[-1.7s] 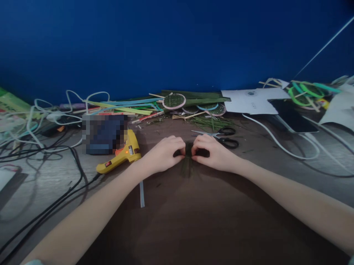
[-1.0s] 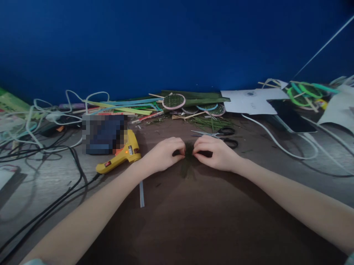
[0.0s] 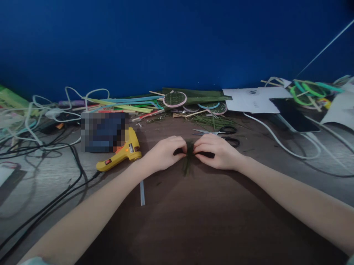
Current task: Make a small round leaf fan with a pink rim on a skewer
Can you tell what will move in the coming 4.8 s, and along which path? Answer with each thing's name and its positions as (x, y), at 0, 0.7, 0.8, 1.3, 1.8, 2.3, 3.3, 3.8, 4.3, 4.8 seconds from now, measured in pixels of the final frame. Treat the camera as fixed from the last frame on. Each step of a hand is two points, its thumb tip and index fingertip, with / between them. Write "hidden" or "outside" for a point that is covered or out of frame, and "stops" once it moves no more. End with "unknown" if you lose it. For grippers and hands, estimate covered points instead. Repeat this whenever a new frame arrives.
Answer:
left hand: (184, 155)/(185, 155) (186, 155)/(185, 154) (187, 155)/(186, 154) (188, 155)/(188, 155) (187, 155)/(186, 156) (187, 155)/(185, 156) (186, 155)/(183, 157) (186, 156)/(184, 156) (186, 154)/(184, 156) (189, 156)/(192, 151)
right hand: (197, 154)/(194, 157) (196, 154)/(195, 157) (196, 154)/(195, 157) (196, 154)/(196, 158) (196, 155)/(197, 159) (196, 155)/(197, 158) (195, 153)/(195, 153) (194, 154)/(194, 154) (193, 153)/(194, 154) (197, 144)/(198, 147)

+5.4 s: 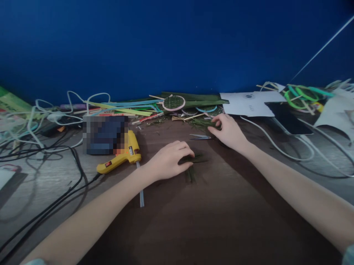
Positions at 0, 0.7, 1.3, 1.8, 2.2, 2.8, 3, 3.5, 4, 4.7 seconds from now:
thin green leaf strip: hidden hidden hidden (209, 119) (188, 138) (186, 143) (186, 142) (188, 135) (189, 132) (184, 133)
left hand: (192, 163)/(193, 159) (177, 139)/(181, 140) (172, 137)/(178, 139) (170, 135)/(176, 137) (174, 129)/(179, 136) (178, 142)/(179, 148) (179, 142)/(180, 143) (173, 140)/(175, 139) (182, 151)/(178, 152) (178, 158)/(178, 152)
right hand: (211, 127)/(212, 124) (207, 123)/(208, 119) (213, 128)/(210, 125) (217, 118)/(213, 118) (195, 135)/(194, 134) (191, 141)/(193, 145) (194, 142)/(196, 145) (199, 133)/(199, 135) (199, 133)/(195, 132) (196, 138)/(191, 134)

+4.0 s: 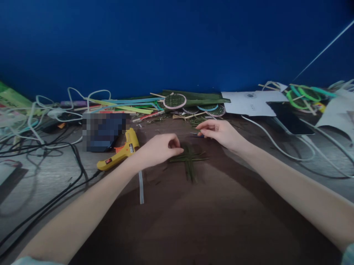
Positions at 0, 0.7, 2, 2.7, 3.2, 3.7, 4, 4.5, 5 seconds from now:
thin green leaf strip: (189, 130) (185, 131) (188, 133) (188, 134) (188, 134) (189, 139) stops
left hand: (183, 149)/(178, 150) (178, 156)/(179, 150) (182, 158)/(177, 141) stops
right hand: (200, 131)/(196, 131) (196, 136)/(192, 132) (202, 133)/(198, 132) (201, 133)/(198, 133) (200, 134)/(197, 134) (202, 140)/(201, 140) stops

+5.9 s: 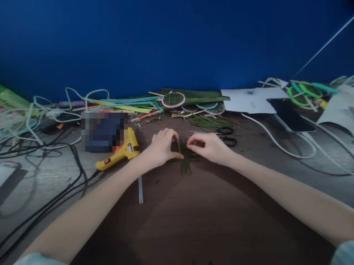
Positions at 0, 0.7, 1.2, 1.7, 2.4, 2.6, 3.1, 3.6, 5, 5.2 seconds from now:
left hand: (182, 157)/(176, 142) (184, 155)/(177, 151) (179, 160)/(176, 153) (178, 158)/(181, 153) (186, 154)/(183, 154) (180, 153)/(180, 158) (176, 154)/(174, 162) stops
right hand: (189, 147)/(189, 149) (190, 152)/(189, 153) (191, 152)/(191, 154) (191, 152)/(190, 153) (189, 148)/(184, 144) stops

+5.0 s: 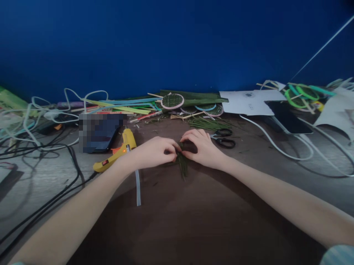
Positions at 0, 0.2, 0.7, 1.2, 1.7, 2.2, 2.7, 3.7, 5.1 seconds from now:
left hand: (175, 155)/(174, 164) (175, 156)/(174, 164) (174, 156)/(174, 164) (174, 156)/(175, 164) (174, 156)/(174, 164) (174, 156)/(175, 164) (175, 155)/(175, 163) (180, 152)/(181, 157) (177, 164)/(178, 156)
right hand: (185, 151)/(182, 145) (185, 152)/(183, 145) (185, 152)/(183, 146) (188, 149)/(184, 146) (187, 149)/(185, 151) (189, 150)/(186, 153) (189, 151)/(187, 154) (187, 158)/(186, 162) (191, 147)/(190, 148)

